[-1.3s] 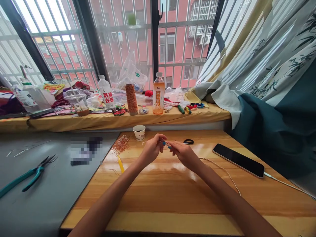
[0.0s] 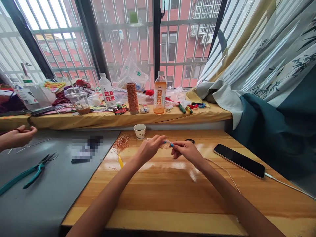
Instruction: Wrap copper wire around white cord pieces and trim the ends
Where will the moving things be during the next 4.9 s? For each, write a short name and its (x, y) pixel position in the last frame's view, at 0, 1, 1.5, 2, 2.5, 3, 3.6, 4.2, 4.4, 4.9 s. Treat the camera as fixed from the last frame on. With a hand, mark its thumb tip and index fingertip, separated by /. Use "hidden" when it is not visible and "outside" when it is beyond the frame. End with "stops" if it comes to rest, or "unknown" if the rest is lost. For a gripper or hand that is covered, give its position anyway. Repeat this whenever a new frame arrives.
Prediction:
white cord bundle: (168, 142) (167, 145) (167, 142) (167, 143) (168, 145) (168, 144) (168, 144) (167, 148) (167, 149) (168, 151)
left hand: (163, 142)/(165, 139) (164, 144)/(167, 145) (166, 142)/(165, 146) (167, 142)/(166, 144) (168, 142)/(167, 143) (167, 143)/(169, 142) (167, 143)/(168, 142) (167, 146)/(167, 147) (167, 146)/(166, 147) (165, 153)/(167, 149)
right hand: (170, 145)/(169, 148) (172, 149)/(168, 152) (171, 145)/(167, 148) (171, 146)/(165, 147) (169, 146)/(164, 151) (170, 145)/(168, 150) (169, 145)/(166, 150) (171, 152)/(170, 157) (170, 151)/(167, 157) (172, 154)/(165, 150)

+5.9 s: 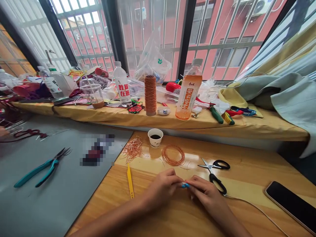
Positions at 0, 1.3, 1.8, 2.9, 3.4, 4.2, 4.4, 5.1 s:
white cord bundle: (186, 184) (185, 187) (184, 183) (184, 182) (189, 172) (185, 177) (182, 186) (183, 184)
thin copper wire strand: hidden (175, 148) (172, 129) hidden (187, 175) (180, 175) (182, 179) (184, 180)
left hand: (182, 183)/(186, 185) (170, 146)/(173, 148) (172, 126)/(170, 124) unknown
right hand: (188, 184)/(183, 191) (189, 188)/(182, 191) (188, 186)/(182, 189) (188, 186)/(183, 189) (195, 178)/(188, 179) (191, 178)/(189, 182) (185, 184)/(187, 191) (187, 182)/(189, 187)

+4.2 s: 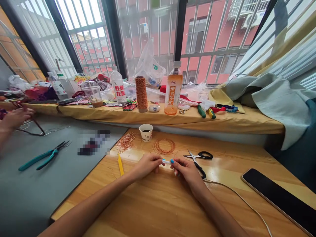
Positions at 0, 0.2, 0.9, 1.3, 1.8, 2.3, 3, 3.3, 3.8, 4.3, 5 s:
white cord bundle: (167, 162) (164, 169) (166, 168) (169, 166) (164, 165) (169, 169) (165, 165) (166, 166) (183, 183) (169, 153) (169, 150)
thin copper wire strand: (164, 162) (164, 163) (167, 165) (166, 164) (166, 163) (166, 163) (165, 163) (168, 166) (172, 172) (163, 164) (166, 159)
left hand: (163, 160)/(164, 167) (163, 161)/(162, 167) (163, 163)/(166, 168) (167, 171)/(166, 172) (163, 163)/(166, 168) (165, 169)/(167, 167) (161, 169)/(169, 167) (162, 167)/(168, 168) (166, 176)/(171, 183) (163, 160)/(164, 166) (163, 157)/(165, 162)
right hand: (170, 160)/(171, 166) (166, 166)/(168, 173) (167, 164)/(170, 170) (167, 164)/(169, 169) (167, 163)/(168, 168) (170, 162)/(170, 169) (169, 161)/(170, 167) (167, 164)/(170, 168) (170, 164)/(170, 170) (167, 169)/(164, 172) (170, 165)/(167, 172)

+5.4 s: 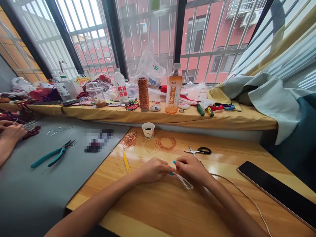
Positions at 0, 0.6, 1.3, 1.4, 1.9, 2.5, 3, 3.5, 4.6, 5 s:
white cord bundle: (183, 180) (172, 148) (175, 167) (173, 165) (175, 159) (169, 159) (169, 163) (168, 165) (168, 164) (170, 162)
thin copper wire strand: (175, 168) (168, 161) (173, 160) (174, 160) (178, 159) hidden hidden hidden hidden hidden
left hand: (168, 170)/(175, 175) (166, 153)/(168, 158) (166, 165)/(169, 164) (166, 166)/(170, 164) (168, 161)/(171, 166) (168, 156)/(170, 159) (172, 158)/(173, 159) (170, 158)/(169, 160) (166, 153)/(169, 159) (169, 159)/(170, 157)
right hand: (178, 163)/(180, 171) (171, 164)/(172, 170) (173, 157)/(174, 166) (173, 157)/(174, 166) (179, 150)/(178, 158) (172, 157)/(169, 162) (173, 159)/(169, 164) (171, 161)/(169, 166) (171, 156)/(172, 164) (172, 158)/(170, 160)

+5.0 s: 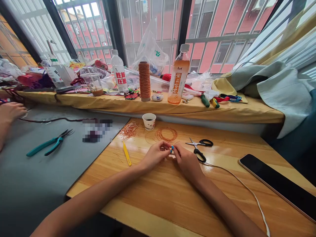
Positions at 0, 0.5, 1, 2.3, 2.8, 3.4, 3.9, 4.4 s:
white cord bundle: (172, 153) (169, 152) (170, 148) (173, 148) (162, 150) (172, 154) (173, 150) (173, 151)
left hand: (171, 150)/(172, 148) (169, 150)/(175, 148) (168, 145)/(172, 142) (168, 145)/(166, 148) (167, 141)/(165, 145) (170, 147)/(169, 149) (172, 146)/(169, 150) (172, 147)/(171, 152)
right hand: (174, 149)/(172, 151) (172, 154)/(171, 154) (175, 152)/(174, 153) (179, 143)/(181, 149) (165, 159)/(167, 158) (179, 145)/(181, 155) (179, 143)/(183, 155) (182, 140)/(186, 155)

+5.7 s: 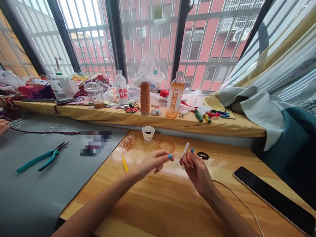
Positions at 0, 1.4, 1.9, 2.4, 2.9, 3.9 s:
white cord bundle: (185, 151) (164, 147) (163, 157) (161, 154) (162, 159) (159, 151)
black-handled scissors: (200, 157) (182, 163) (174, 167) (176, 165) (173, 168) (171, 170)
left hand: (170, 155)/(172, 158) (154, 144)/(159, 141) (156, 148)/(161, 150) (155, 145)/(158, 147) (156, 148)/(161, 150) (158, 149)/(162, 150)
right hand: (189, 151)/(193, 167) (179, 164)/(173, 155) (171, 168)/(168, 169) (174, 163)/(170, 168) (171, 167)/(172, 175) (168, 169)/(168, 177)

